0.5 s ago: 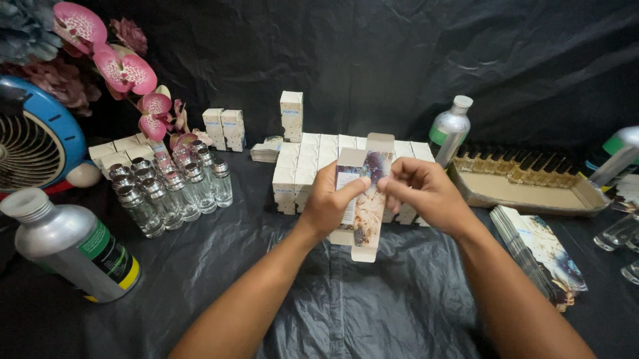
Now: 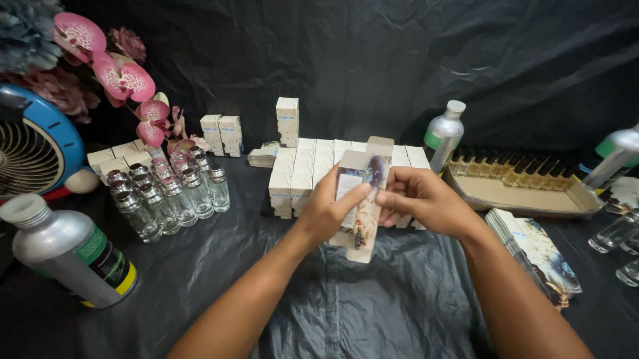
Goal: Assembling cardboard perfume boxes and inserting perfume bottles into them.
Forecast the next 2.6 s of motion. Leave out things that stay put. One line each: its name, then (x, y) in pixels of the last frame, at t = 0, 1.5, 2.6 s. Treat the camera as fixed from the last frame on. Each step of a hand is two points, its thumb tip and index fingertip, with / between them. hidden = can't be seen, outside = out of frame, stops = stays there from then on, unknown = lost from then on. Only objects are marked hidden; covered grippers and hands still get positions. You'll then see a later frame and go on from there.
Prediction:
printed cardboard perfume box: (361, 199) (353, 214) (352, 216)
left hand: (371, 185)/(367, 176) (358, 233)/(339, 185) (360, 233)/(340, 186)
right hand: (374, 200)/(375, 199) (351, 168)/(350, 169) (351, 172)/(347, 169)

